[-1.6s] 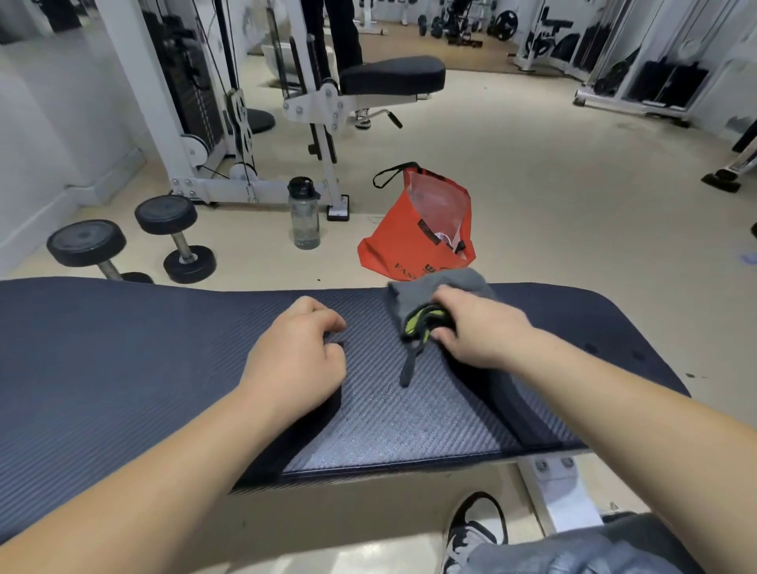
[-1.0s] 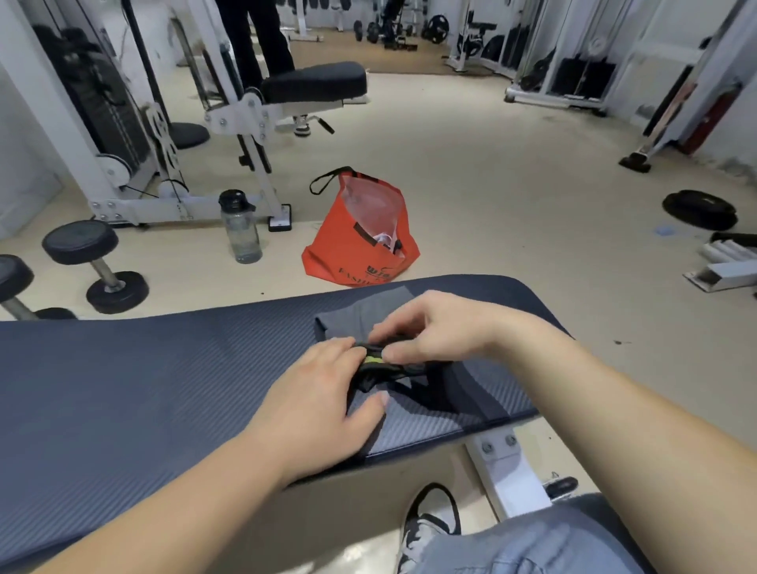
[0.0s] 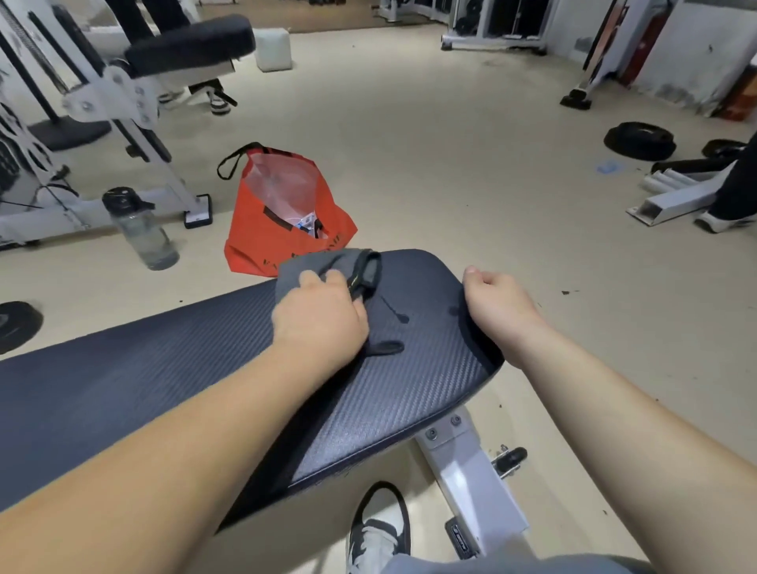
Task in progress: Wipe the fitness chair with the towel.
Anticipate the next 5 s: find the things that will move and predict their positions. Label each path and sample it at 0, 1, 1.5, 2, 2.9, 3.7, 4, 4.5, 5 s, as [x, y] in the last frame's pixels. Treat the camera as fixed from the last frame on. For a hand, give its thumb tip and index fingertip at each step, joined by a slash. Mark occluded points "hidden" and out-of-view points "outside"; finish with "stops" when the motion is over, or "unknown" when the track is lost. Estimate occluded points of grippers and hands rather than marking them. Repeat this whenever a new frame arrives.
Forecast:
gray towel with green lining: [328, 278] [435, 328] [445, 364] [373, 330] [276, 284] [225, 310] [145, 382] [363, 328] [304, 306]
left hand: [355, 297]/[329, 284] [460, 370]/[457, 321] [458, 435]/[455, 362] [348, 317]/[334, 270] [278, 301]/[275, 274] [226, 343]/[231, 307] [199, 422]/[189, 373] [414, 363]/[393, 320] [334, 330]/[324, 299]
right hand: [476, 268]/[480, 300] [472, 246]/[485, 292] [449, 240]/[453, 287] [462, 241]/[464, 288] [380, 265]/[391, 294] [288, 274]/[294, 294] [287, 313]/[309, 291] [445, 270]/[448, 283] [395, 272]/[384, 269]

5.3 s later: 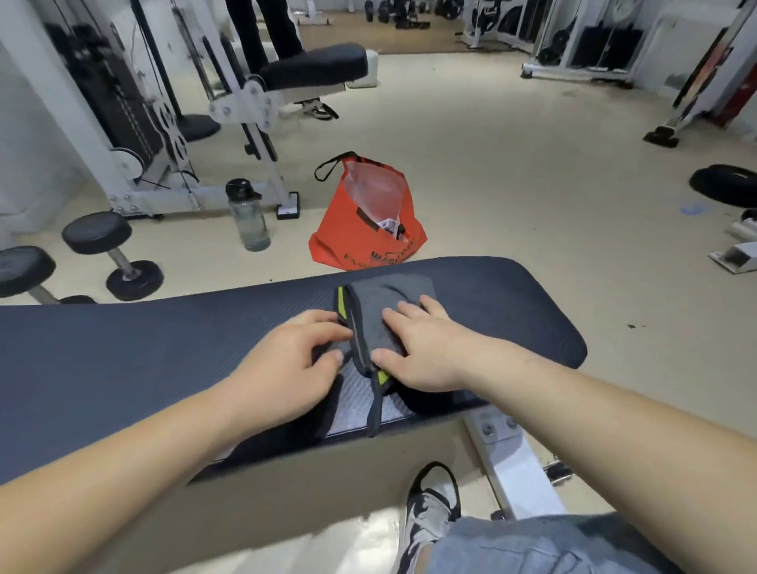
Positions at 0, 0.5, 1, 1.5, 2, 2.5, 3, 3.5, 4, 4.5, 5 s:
gray towel with green lining: [384, 317] [426, 283] [362, 276] [307, 313] [205, 381] [158, 357] [236, 291] [21, 414] outside [30, 343] outside
left hand: [338, 350]/[353, 338] [254, 356]/[260, 330] [198, 358]/[205, 332] [186, 364]/[193, 359] [133, 374]/[148, 363] [19, 423]/[34, 402] outside/[3, 415] outside outside outside outside
right hand: [377, 349]/[388, 323] [398, 315]/[420, 283] [349, 300]/[370, 279] [306, 340]/[332, 317] [189, 423]/[227, 391] [111, 420]/[151, 393] [217, 302]/[259, 287] outside/[62, 418] outside outside/[37, 365] outside

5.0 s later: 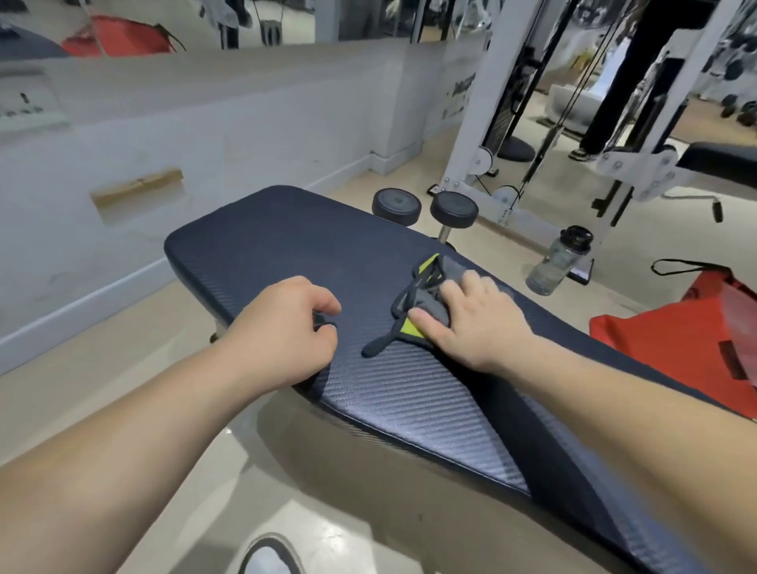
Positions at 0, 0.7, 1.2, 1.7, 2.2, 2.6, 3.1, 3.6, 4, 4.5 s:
gray towel with green lining: [447, 293] [298, 262] [314, 295] [224, 240] [332, 283] [401, 247] [283, 198] [239, 222] [279, 180] [233, 193]
left hand: [328, 321]/[341, 311] [199, 291]/[221, 258] [320, 321]/[324, 293] [245, 262]/[249, 239] [343, 328]/[367, 300] [411, 275]/[429, 261] [296, 219]/[303, 201] [249, 247]/[263, 225] [274, 194]/[280, 180] [227, 207]/[233, 189]
right hand: [415, 311]/[448, 308] [255, 277]/[292, 274] [353, 275]/[346, 268] [337, 249]/[332, 245] [396, 254]/[393, 253] [452, 256]/[445, 242] [367, 231]/[360, 223] [283, 241]/[293, 232] [265, 257]/[293, 234] [264, 250]/[283, 223]

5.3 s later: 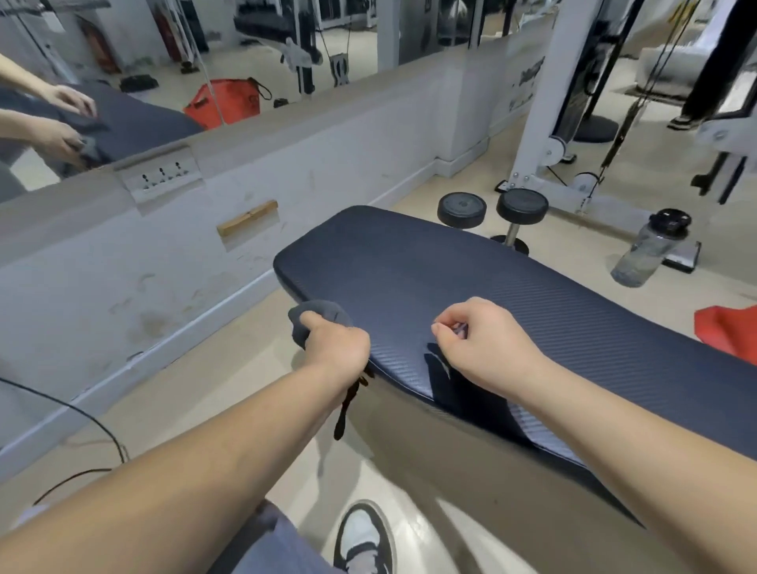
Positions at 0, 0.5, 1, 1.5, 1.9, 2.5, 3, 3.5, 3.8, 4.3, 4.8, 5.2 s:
gray towel with green lining: [319, 323] [470, 433] [608, 503] [667, 539] outside outside outside outside outside outside outside outside
left hand: [352, 339]/[326, 326] [510, 435]/[483, 433] [669, 507]/[603, 503] [699, 547]/outside outside outside outside outside outside outside outside outside
right hand: [437, 322]/[434, 338] [559, 422]/[572, 453] outside/[711, 549] outside/[740, 559] outside outside outside outside outside outside outside outside

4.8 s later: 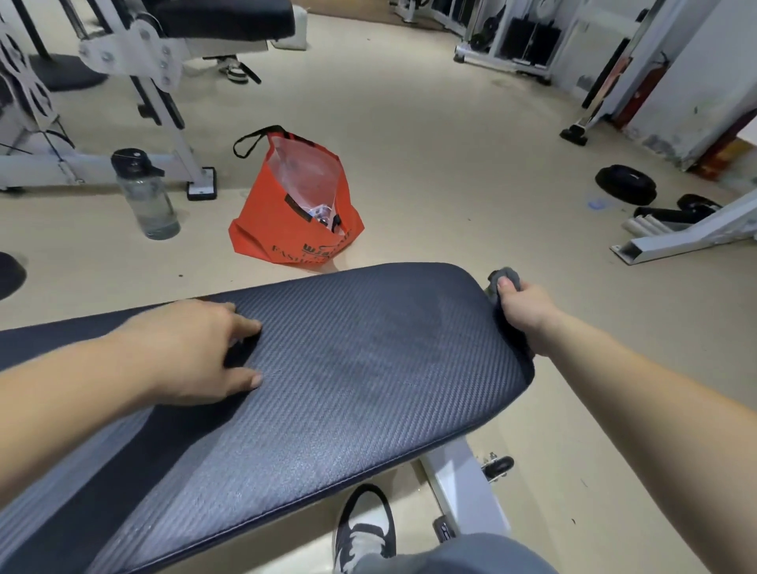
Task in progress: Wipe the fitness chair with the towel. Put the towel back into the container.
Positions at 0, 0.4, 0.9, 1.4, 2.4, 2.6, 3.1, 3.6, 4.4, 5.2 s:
gray towel with green lining: [504, 285] [345, 251] [336, 250] [177, 351] outside outside outside outside outside outside
left hand: [267, 375]/[267, 326] [268, 359]/[269, 305] [195, 373]/[203, 327] [74, 405]/[70, 422] outside outside outside outside unknown
right hand: [501, 280]/[492, 292] [336, 245]/[337, 256] [344, 234]/[348, 236] [158, 415]/[169, 367] outside outside outside outside outside outside

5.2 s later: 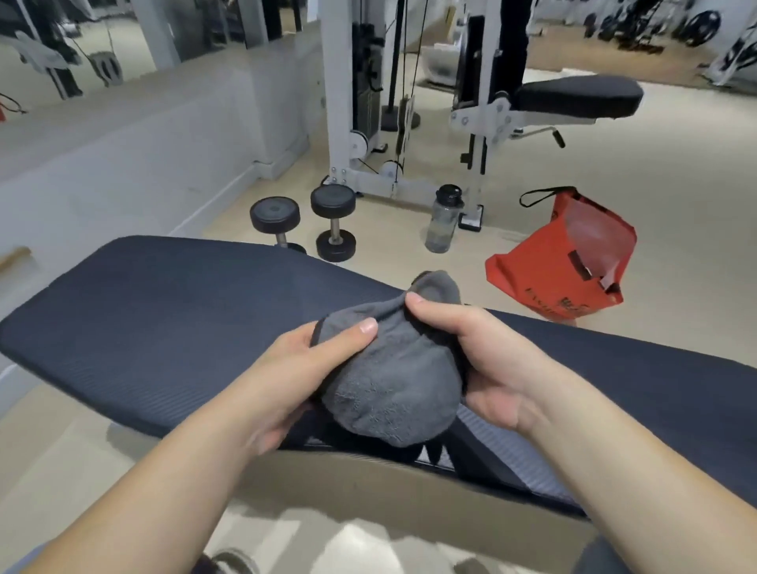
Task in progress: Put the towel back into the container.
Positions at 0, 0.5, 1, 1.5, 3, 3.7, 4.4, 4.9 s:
gray towel with green lining: [393, 365] [478, 332] outside hidden hidden hidden hidden hidden
left hand: [382, 328]/[382, 335] [476, 312]/[466, 312] outside unknown
right hand: [404, 304]/[383, 319] [495, 293]/[485, 299] outside unknown

